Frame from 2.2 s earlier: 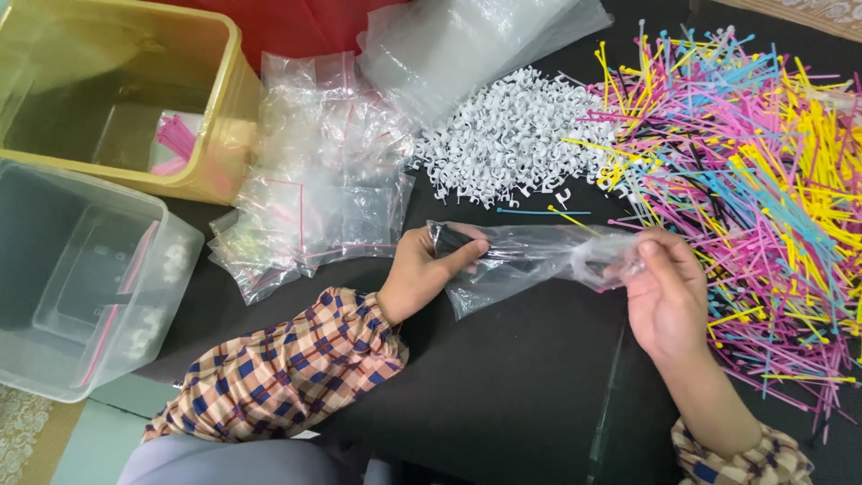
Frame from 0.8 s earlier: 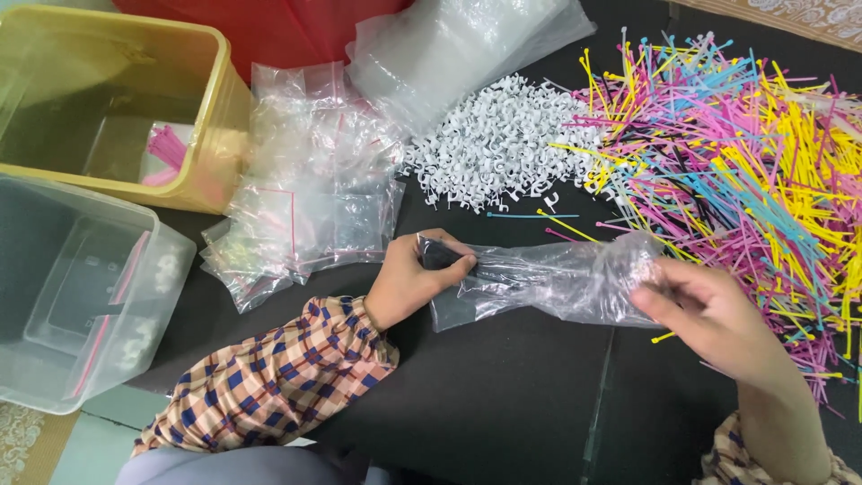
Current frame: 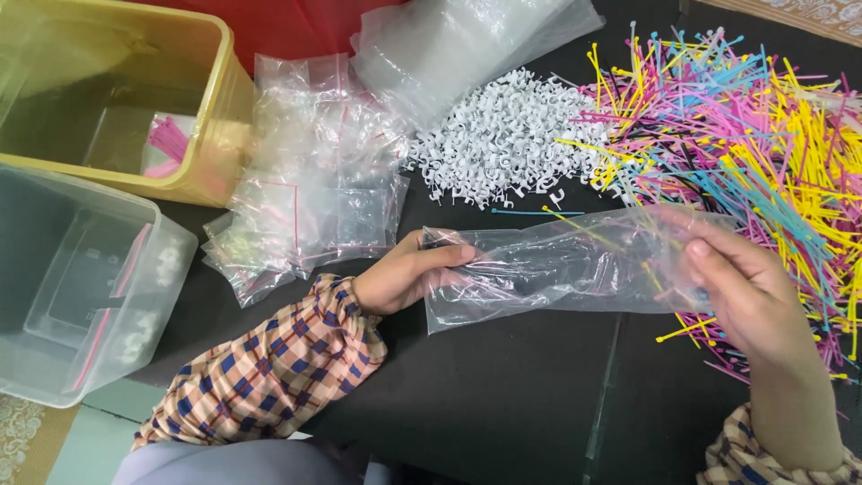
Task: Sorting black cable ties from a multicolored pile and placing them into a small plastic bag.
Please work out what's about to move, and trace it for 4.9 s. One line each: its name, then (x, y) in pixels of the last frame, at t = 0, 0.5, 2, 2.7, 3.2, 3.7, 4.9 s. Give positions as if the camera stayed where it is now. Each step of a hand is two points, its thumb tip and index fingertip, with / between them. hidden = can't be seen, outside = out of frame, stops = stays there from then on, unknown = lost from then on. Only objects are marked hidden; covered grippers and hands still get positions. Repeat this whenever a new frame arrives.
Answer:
clear plastic bag with black cable ties: (572, 267) (570, 260) (537, 317) (535, 307) (508, 313) (467, 315) (458, 307)
left hand: (463, 256)/(477, 259) (477, 269)/(449, 209) (477, 339)/(494, 316) (485, 332)/(494, 276) (506, 355)/(511, 288) (457, 363)/(466, 295) (441, 359)/(421, 293)
right hand: (698, 254)/(670, 224) (696, 274)/(681, 219) (667, 289)/(656, 255) (657, 284)/(653, 235) (617, 275)/(594, 245) (592, 273)/(594, 219) (566, 207)/(533, 168)

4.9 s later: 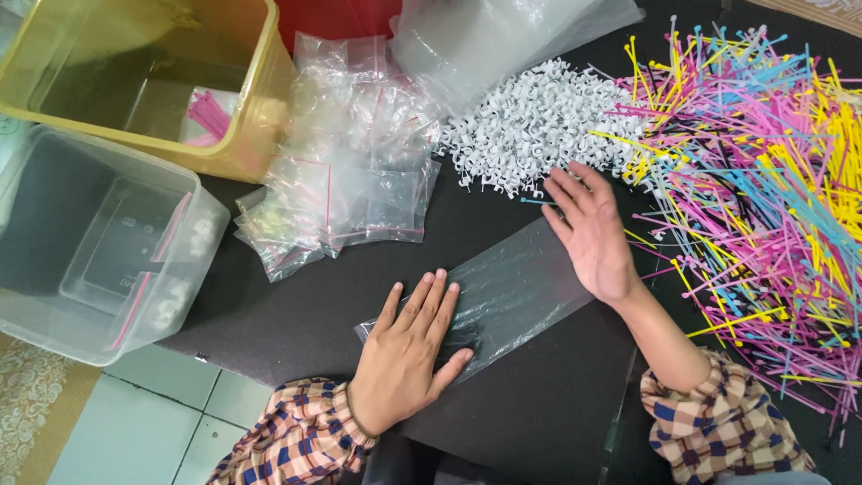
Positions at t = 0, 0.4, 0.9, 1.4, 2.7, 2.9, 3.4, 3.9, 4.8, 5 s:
clear plastic bag with black cable ties: (488, 299) (485, 302) (495, 303) (491, 306) (482, 296) (489, 243) (545, 188) (537, 219) (522, 209) (518, 209)
left hand: (468, 350)/(451, 283) (469, 353)/(452, 283) (481, 361)/(458, 292) (480, 359)/(457, 292) (493, 238)/(498, 235) (488, 202)/(492, 200) (468, 190)/(495, 183) (512, 235)/(515, 231) (503, 222)/(508, 222) (500, 223)/(505, 222)
right hand: (608, 203)/(572, 162) (546, 290)/(511, 225) (491, 319)/(455, 254) (584, 221)/(555, 171) (615, 225)/(641, 190) (596, 230)/(615, 180) (552, 244)/(539, 226) (564, 237)/(555, 234) (559, 231)/(542, 229) (555, 237)/(543, 235)

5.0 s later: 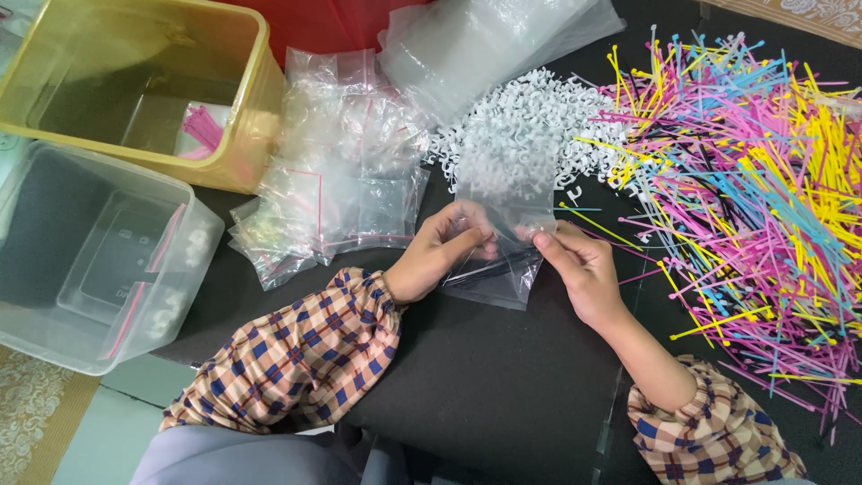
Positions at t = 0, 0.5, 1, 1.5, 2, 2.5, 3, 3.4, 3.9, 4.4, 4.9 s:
clear plastic bag with black cable ties: (502, 216) (516, 246) (515, 276) (507, 288) (502, 309) (498, 315) (498, 311) (496, 305) (502, 305) (500, 302) (499, 295)
left hand: (485, 229)/(490, 228) (497, 256)/(501, 252) (493, 249)/(502, 237) (486, 248)/(493, 234) (480, 229)/(487, 221) (459, 215)/(479, 207) (479, 220)/(479, 193) (481, 232)/(489, 217) (470, 223)/(489, 227) (478, 236)/(492, 202) (472, 222)/(484, 223)
right hand: (539, 242)/(528, 240) (571, 244)/(553, 235) (543, 267)/(530, 231) (543, 256)/(531, 224) (550, 247)/(538, 220) (563, 244)/(543, 255) (539, 256)/(544, 221) (547, 253)/(546, 235) (567, 236)/(552, 239) (544, 251)/(548, 220) (558, 240)/(542, 237)

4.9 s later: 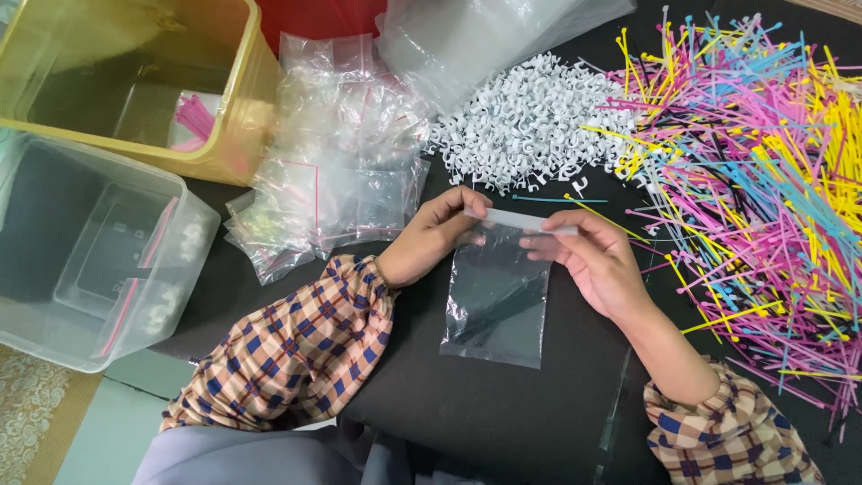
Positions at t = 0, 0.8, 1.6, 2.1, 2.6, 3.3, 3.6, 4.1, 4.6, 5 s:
clear plastic bag with black cable ties: (501, 288) (492, 282) (504, 281) (499, 281) (498, 269) (502, 265) (501, 263) (498, 265) (510, 256) (532, 271)
left hand: (474, 213)/(486, 214) (476, 221)/(478, 190) (476, 221)/(481, 208) (479, 225)/(482, 214) (479, 216)/(478, 206) (476, 227)/(479, 197) (479, 231)/(482, 189) (488, 236)/(496, 216) (517, 306)/(517, 264) (491, 267)/(505, 278)
right hand: (563, 232)/(546, 229) (544, 241)/(541, 222) (559, 229)/(535, 222) (541, 245)/(530, 223) (540, 242)/(536, 229) (550, 244)/(544, 211) (548, 240)/(537, 225) (534, 255)/(532, 240) (527, 288)/(525, 265) (570, 276)/(586, 208)

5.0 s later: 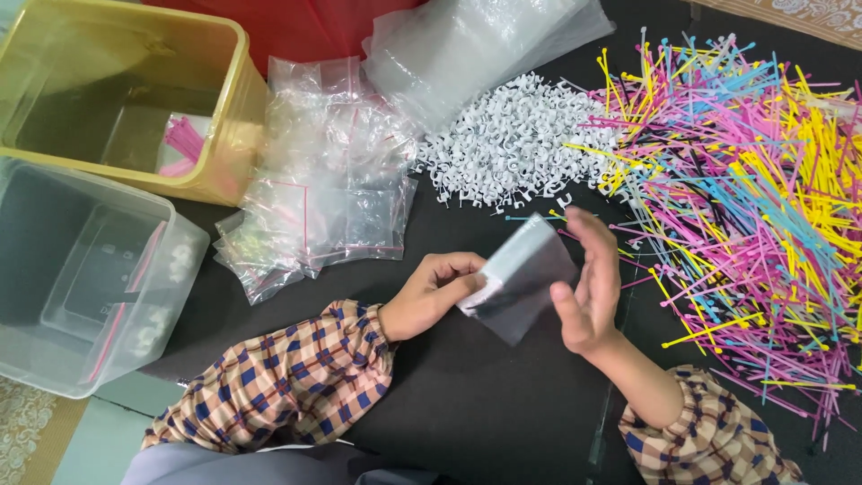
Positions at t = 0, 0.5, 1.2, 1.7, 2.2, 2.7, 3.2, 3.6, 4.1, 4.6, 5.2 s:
clear plastic bag with black cable ties: (520, 280) (518, 274) (513, 276) (510, 268) (512, 267) (518, 263) (521, 266) (515, 266) (515, 267) (509, 263) (485, 279)
left hand: (480, 277)/(494, 287) (478, 263)/(491, 271) (478, 251)/(461, 215) (490, 268)/(477, 223) (483, 261)/(477, 219) (476, 243)/(481, 219) (476, 242)/(482, 225) (478, 244)/(475, 218) (478, 250)/(474, 212) (474, 249)/(467, 212) (457, 251)/(449, 224)
right hand: (556, 284)/(570, 218) (533, 268)/(539, 249) (558, 253)/(568, 232) (533, 265)/(541, 235) (535, 263)/(547, 234) (543, 261)/(543, 252) (542, 260)/(552, 228) (554, 245)/(554, 230) (552, 244)/(554, 228) (558, 242)/(549, 230) (531, 265)/(529, 241)

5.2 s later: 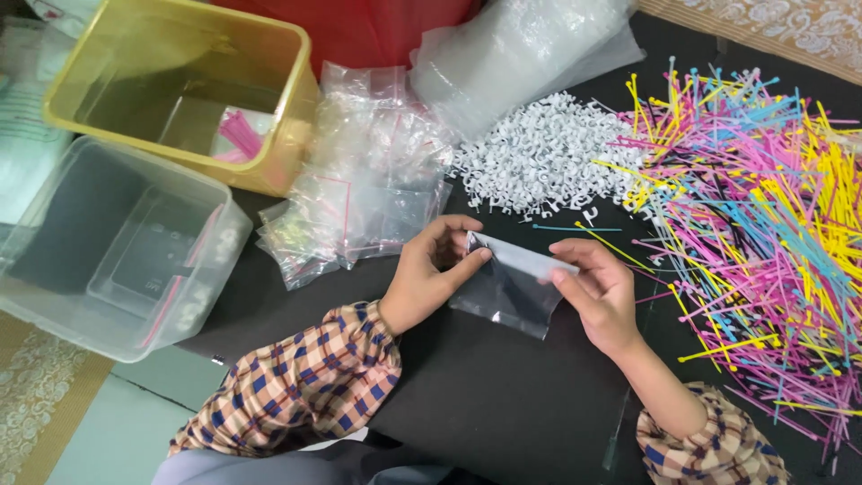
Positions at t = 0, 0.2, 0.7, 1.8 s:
clear plastic bag with black cable ties: (509, 283) (467, 273) (146, 147) (234, 140)
left hand: (484, 254)/(478, 229) (441, 247)/(418, 215) (71, 135)/outside (197, 126)/(199, 113)
right hand: (554, 272)/(553, 250) (524, 259)/(525, 233) (239, 126)/(201, 68) (265, 119)/(262, 115)

